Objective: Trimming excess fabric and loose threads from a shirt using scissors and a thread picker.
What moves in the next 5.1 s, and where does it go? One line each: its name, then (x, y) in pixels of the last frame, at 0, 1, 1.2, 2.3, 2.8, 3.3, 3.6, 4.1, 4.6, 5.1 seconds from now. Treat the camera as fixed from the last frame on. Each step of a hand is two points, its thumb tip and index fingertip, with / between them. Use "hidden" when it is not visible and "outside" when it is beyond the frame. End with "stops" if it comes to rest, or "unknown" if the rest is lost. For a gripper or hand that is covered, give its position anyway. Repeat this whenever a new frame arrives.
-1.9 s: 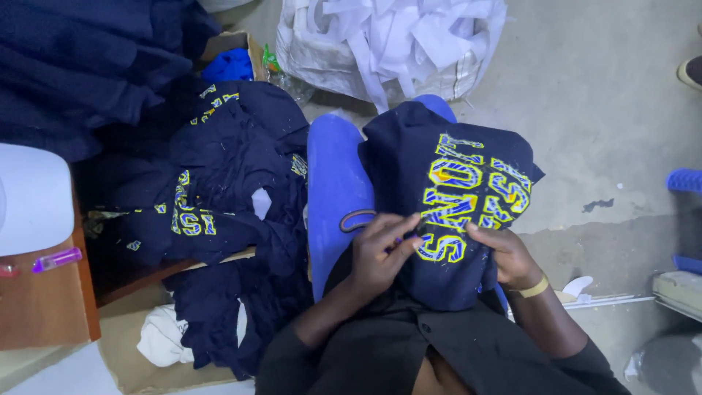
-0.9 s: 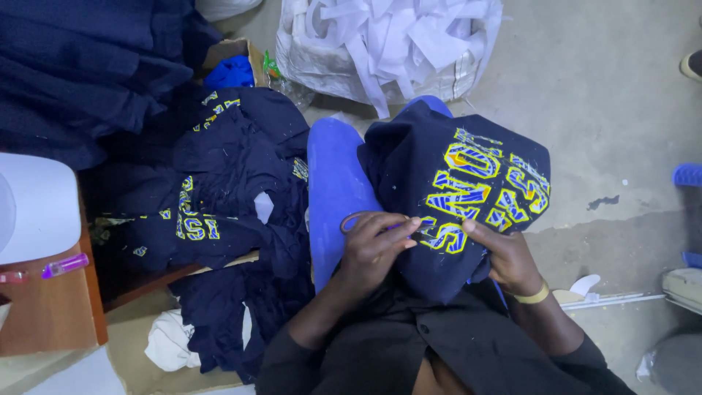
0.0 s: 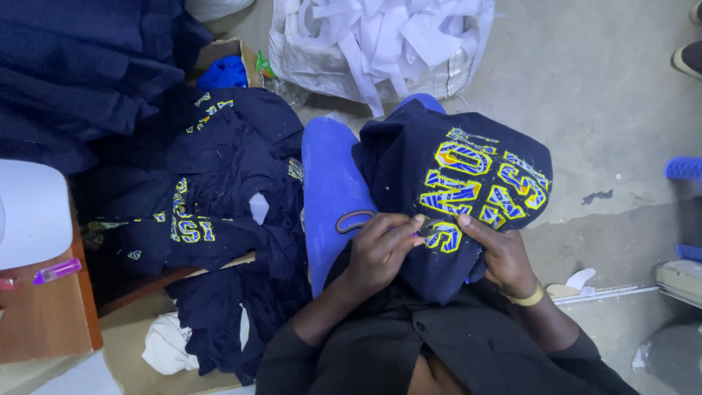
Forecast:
small purple thread picker: (417, 233) (431, 246) (429, 242) (422, 218) (419, 217) (417, 214) (416, 209) (436, 230) (435, 230) (426, 211)
left hand: (421, 238)/(423, 219) (437, 253)/(436, 236) (434, 248)/(433, 231) (427, 227)/(433, 208) (427, 226)/(433, 208) (424, 221)/(433, 209) (427, 223)/(433, 207) (440, 237)/(436, 216) (437, 235)/(434, 214) (435, 222)/(445, 207)
right hand: (472, 209)/(466, 200) (470, 203)/(470, 193) (464, 203)/(466, 193) (469, 221)/(465, 212) (473, 222)/(471, 212) (473, 219)/(471, 209) (475, 218)/(474, 208) (474, 216)/(475, 207) (487, 216)/(481, 203) (496, 218)/(490, 204)

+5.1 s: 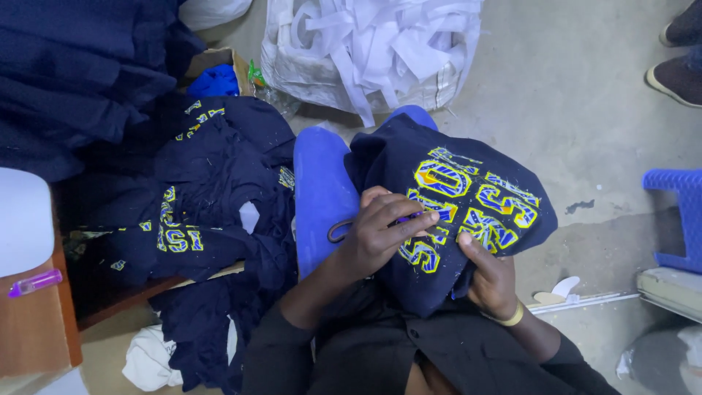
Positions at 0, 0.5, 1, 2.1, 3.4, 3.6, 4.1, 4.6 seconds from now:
small purple thread picker: (418, 221) (415, 219) (407, 238) (405, 235) (401, 232) (403, 236) (400, 238) (398, 246)
left hand: (426, 232)/(436, 217) (426, 230)/(436, 218) (419, 247)/(424, 231) (412, 244)/(415, 227) (408, 241)/(397, 217) (411, 241)/(398, 220) (407, 243)/(397, 225) (406, 247)/(400, 231)
right hand: (485, 228)/(479, 214) (479, 229)/(476, 214) (479, 224)/(475, 210) (481, 223)/(470, 215) (461, 271)/(449, 221) (456, 272)/(445, 232) (450, 279)/(441, 236) (451, 273)/(440, 241)

